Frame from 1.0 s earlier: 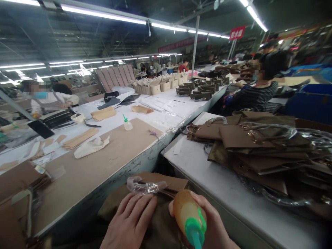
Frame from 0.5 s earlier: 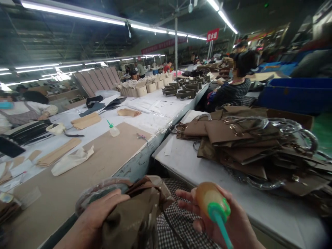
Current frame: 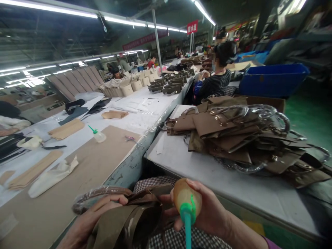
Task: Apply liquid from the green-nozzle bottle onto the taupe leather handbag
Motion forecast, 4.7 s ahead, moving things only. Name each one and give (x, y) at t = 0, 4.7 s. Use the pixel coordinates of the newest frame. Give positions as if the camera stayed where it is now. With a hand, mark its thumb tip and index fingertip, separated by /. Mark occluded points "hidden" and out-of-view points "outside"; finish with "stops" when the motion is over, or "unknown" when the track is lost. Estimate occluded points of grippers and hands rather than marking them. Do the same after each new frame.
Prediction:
amber glue bottle with green nozzle: (187, 200) (188, 181)
right hand: (186, 179)/(172, 197) (190, 165)/(177, 176)

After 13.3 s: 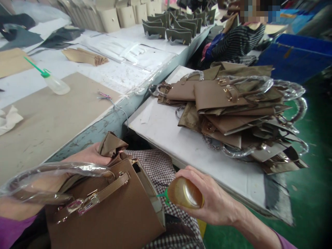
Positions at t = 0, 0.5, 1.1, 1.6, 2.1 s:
amber glue bottle with green nozzle: (183, 193) (184, 189) (174, 167) (161, 163) (162, 171)
taupe leather handbag with olive lining: hidden (99, 209) (97, 203) (93, 202) (91, 203)
right hand: (179, 204)/(175, 180) (180, 199)/(176, 178) (170, 171)/(175, 159) (157, 169)/(160, 154) (157, 176)/(159, 161)

